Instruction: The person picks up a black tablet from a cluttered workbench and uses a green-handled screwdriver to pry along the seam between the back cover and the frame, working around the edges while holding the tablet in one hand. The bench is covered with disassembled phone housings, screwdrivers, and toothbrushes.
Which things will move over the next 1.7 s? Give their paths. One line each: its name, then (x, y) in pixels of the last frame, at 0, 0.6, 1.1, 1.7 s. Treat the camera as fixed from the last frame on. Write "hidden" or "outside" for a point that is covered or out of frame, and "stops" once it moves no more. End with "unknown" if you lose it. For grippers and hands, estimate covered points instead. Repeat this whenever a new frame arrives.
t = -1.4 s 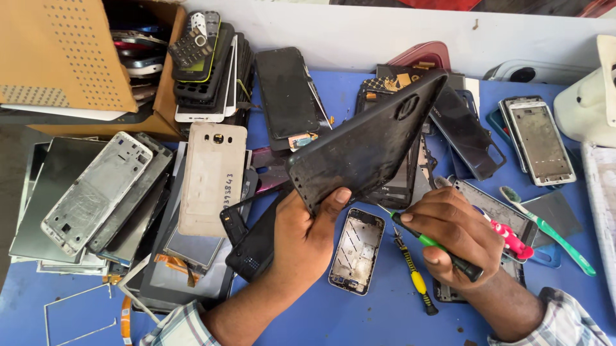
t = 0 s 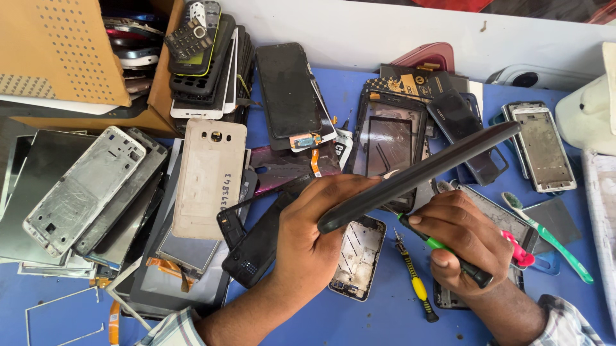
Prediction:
black tablet: (420, 176) (423, 183) stops

